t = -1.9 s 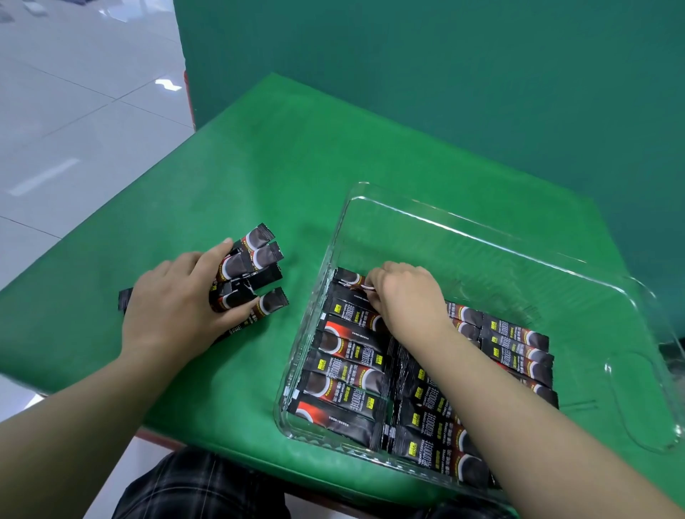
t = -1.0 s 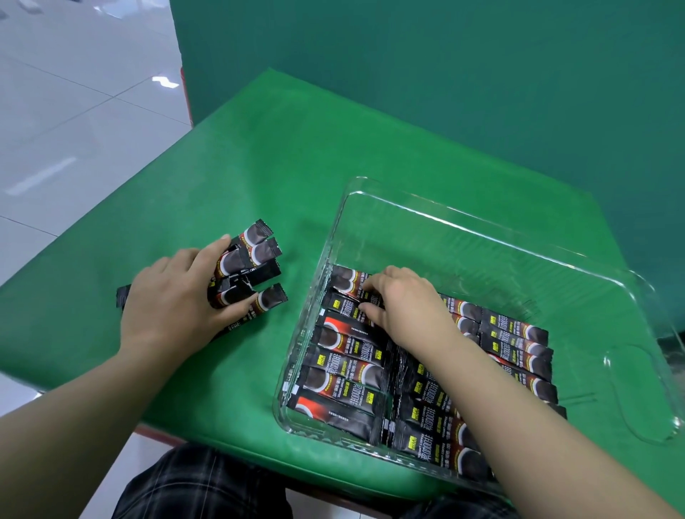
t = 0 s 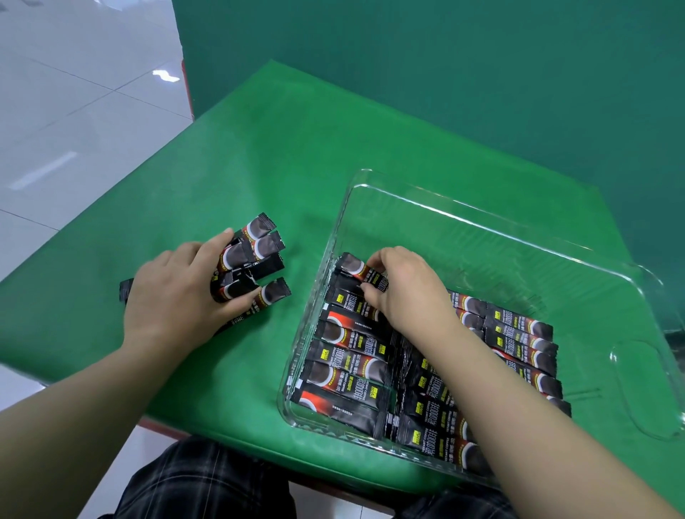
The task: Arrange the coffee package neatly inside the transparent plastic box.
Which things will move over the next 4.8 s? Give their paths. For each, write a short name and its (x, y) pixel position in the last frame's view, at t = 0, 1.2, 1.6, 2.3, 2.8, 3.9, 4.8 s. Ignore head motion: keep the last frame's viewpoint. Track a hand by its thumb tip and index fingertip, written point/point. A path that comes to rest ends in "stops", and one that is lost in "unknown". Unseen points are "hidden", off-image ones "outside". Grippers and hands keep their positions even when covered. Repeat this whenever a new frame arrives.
bundle of black coffee sachets: (222, 272) (221, 273) (221, 272) (227, 272) (234, 274) (314, 264) (232, 266)
small bunch of black coffee sachets: hidden hidden hidden hidden hidden (387, 280) (380, 361)
left hand: (260, 288)/(225, 236) (260, 287)/(225, 236) (260, 291)/(225, 236) (245, 302)/(226, 247) (232, 308)/(222, 285) (361, 313)/(358, 232) (243, 275)/(235, 241)
right hand: (361, 282)/(368, 260) (353, 291)/(348, 281) (355, 300)/(353, 291) (402, 350)/(393, 344) (432, 366)/(413, 361) (355, 266)/(336, 256) (359, 356)/(360, 346)

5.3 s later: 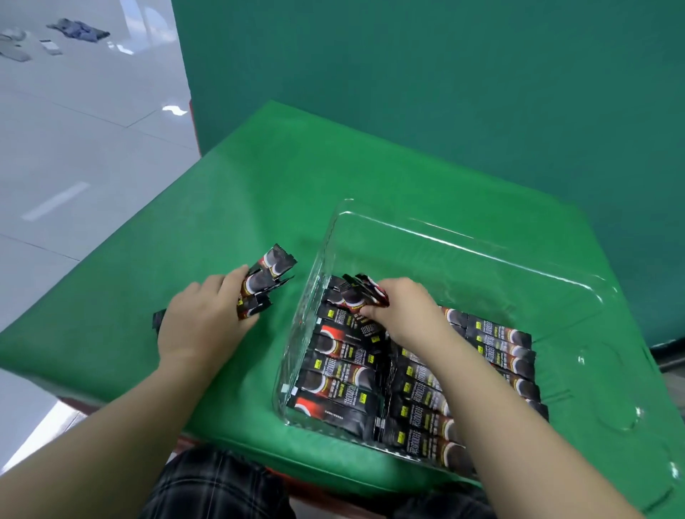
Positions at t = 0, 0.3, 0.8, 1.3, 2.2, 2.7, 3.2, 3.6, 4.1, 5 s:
small bunch of black coffee sachets: (370, 302) (359, 295) (361, 313) (356, 299) (354, 302) (360, 325) (354, 312) (350, 329) (353, 336) (353, 343)
right hand: (360, 308)/(370, 310) (350, 300)/(354, 294) (351, 321)/(361, 303) (339, 304)/(364, 309) (334, 315)/(353, 306) (343, 341)/(355, 316) (345, 317)/(363, 323) (322, 354)/(355, 344) (332, 356)/(348, 329) (339, 355)/(356, 338)

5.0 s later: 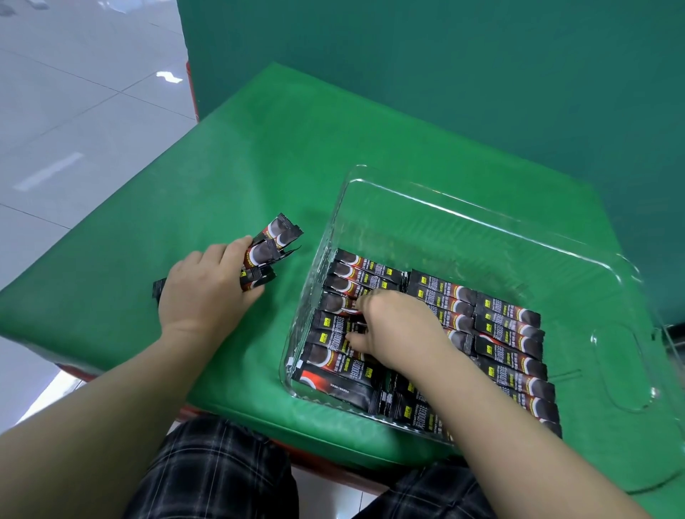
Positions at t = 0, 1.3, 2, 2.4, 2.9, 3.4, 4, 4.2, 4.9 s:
small bunch of black coffee sachets: (360, 318) (350, 309) (367, 304) (345, 311) (354, 284) (408, 347) (413, 379) (436, 350) (388, 344)
right hand: (346, 330)/(363, 314) (323, 313)/(345, 295) (337, 317)/(381, 317) (304, 339)/(356, 312) (309, 309)/(361, 295) (400, 355)/(383, 348) (417, 381)/(382, 375) (437, 354)/(399, 333) (360, 359)/(365, 332)

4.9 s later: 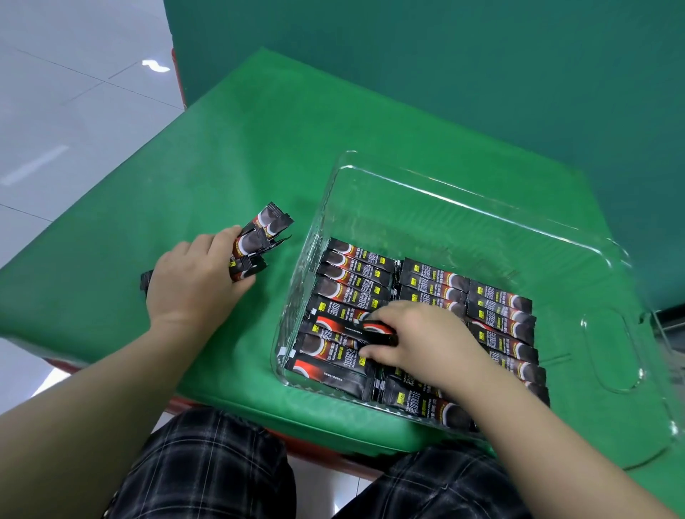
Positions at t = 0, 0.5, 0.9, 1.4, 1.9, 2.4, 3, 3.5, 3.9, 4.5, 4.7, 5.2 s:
bundle of black coffee sachets: (228, 253) (228, 252) (228, 253) (229, 253) (229, 253) (229, 254) (231, 263) stops
small bunch of black coffee sachets: (381, 332) (357, 322) (357, 313) (337, 328) (329, 353) (328, 354) (337, 357) stops
left hand: (251, 274)/(228, 232) (248, 275)/(228, 233) (249, 274)/(229, 234) (250, 273)/(229, 232) (249, 274)/(229, 234) (253, 270)/(229, 232) (251, 281)/(231, 239) (250, 283)/(229, 238) (251, 287)/(229, 238) (250, 287)/(228, 239) (249, 288)/(227, 240) (242, 281)/(229, 243)
right hand: (353, 347)/(358, 320) (345, 320)/(352, 309) (341, 313)/(353, 313) (322, 335)/(330, 310) (320, 353)/(319, 318) (329, 351)/(324, 341) (347, 323)/(364, 282) (341, 327)/(360, 283) (394, 295)/(390, 285) (368, 298)/(369, 288) (370, 299)/(371, 285) (353, 332)/(359, 315)

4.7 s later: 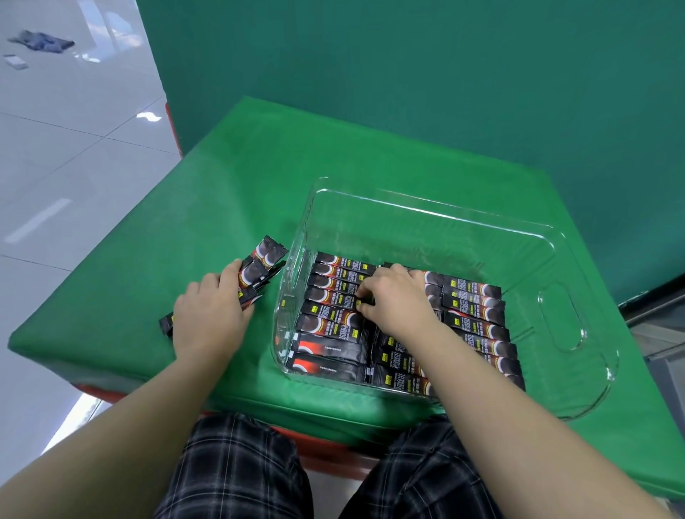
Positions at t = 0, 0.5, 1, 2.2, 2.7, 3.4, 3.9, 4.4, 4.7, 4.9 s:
bundle of black coffee sachets: (233, 285) (231, 284) (230, 284) (250, 233) (270, 236) (230, 256) (231, 288) (238, 283) (235, 280) (235, 275)
black coffee sachet: hidden hidden hidden (309, 217) (334, 243) (375, 292) (314, 362) (321, 364) stops
left hand: (251, 302)/(228, 262) (244, 296)/(230, 265) (237, 296)/(228, 276) (278, 260)/(278, 222) (298, 265)/(299, 220) (244, 273)/(241, 246) (248, 306)/(243, 280) (253, 302)/(248, 276) (251, 298)/(245, 273) (254, 295)/(248, 269)
right hand: (355, 299)/(356, 288) (342, 328)/(347, 314) (343, 331)/(350, 321) (283, 223)/(299, 218) (302, 230)/(303, 244) (363, 248)/(366, 267) (306, 348)/(307, 348) (323, 353)/(318, 346) (332, 337)/(328, 336) (314, 297)/(311, 294)

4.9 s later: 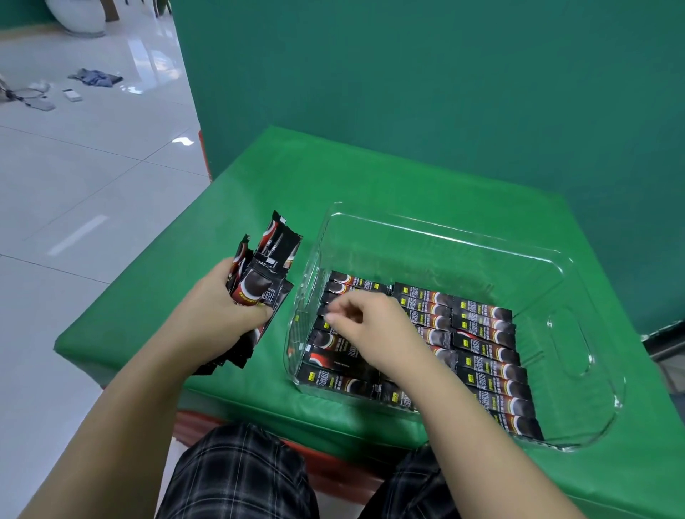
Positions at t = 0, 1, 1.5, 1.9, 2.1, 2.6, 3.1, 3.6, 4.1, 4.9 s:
bundle of black coffee sachets: (254, 290) (283, 255) (290, 254) (248, 264) (259, 290) (256, 285) stops
black and red coffee sachet: hidden (316, 249) (336, 244) (404, 247) (397, 272) (358, 268) (354, 277) (354, 277) (354, 277) hidden
black coffee sachet: hidden hidden (318, 286) (391, 276) (384, 296) (353, 284) (374, 288) (352, 291) stops
black coffee sachet: hidden (339, 248) (364, 247) (434, 250) (422, 276) (384, 276) (422, 281) (399, 286) (407, 257) (359, 283)
left hand: (270, 309)/(266, 285) (301, 274)/(313, 215) (302, 274)/(315, 202) (244, 283)/(256, 223) (253, 300)/(270, 257) (271, 290)/(270, 255) stops
right hand: (325, 313)/(323, 310) (298, 249)/(303, 263) (319, 245)/(325, 242) (401, 244)/(394, 251) (391, 270)/(394, 284) (360, 270)/(367, 282) (398, 270)/(414, 289) (384, 280)/(394, 297) (403, 265)/(397, 268) (353, 293)/(359, 274)

